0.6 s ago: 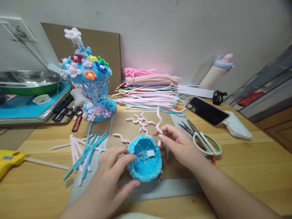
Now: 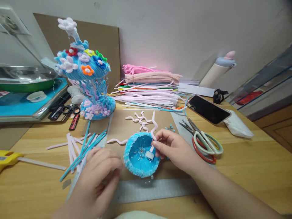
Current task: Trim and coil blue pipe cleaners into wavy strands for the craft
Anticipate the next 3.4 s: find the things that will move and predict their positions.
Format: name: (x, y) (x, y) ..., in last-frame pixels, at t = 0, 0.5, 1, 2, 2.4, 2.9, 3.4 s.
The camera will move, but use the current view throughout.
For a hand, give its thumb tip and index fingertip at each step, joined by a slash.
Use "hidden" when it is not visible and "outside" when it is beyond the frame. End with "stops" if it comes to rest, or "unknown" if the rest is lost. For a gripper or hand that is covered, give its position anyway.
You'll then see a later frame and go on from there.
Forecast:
wavy pale pink pipe cleaner: (153, 131) (151, 144) (147, 147) (143, 141) (142, 141) (143, 138) (141, 140)
left hand: (116, 169)/(123, 174) (127, 174)/(133, 158) (132, 173)/(134, 158) (130, 171)/(133, 159) (130, 170)/(133, 157) stops
right hand: (150, 142)/(156, 143) (153, 146)/(150, 148) (149, 147)/(149, 151) (146, 148)/(146, 149) (147, 147)/(146, 149) (149, 144)/(147, 147) (148, 145)/(146, 147)

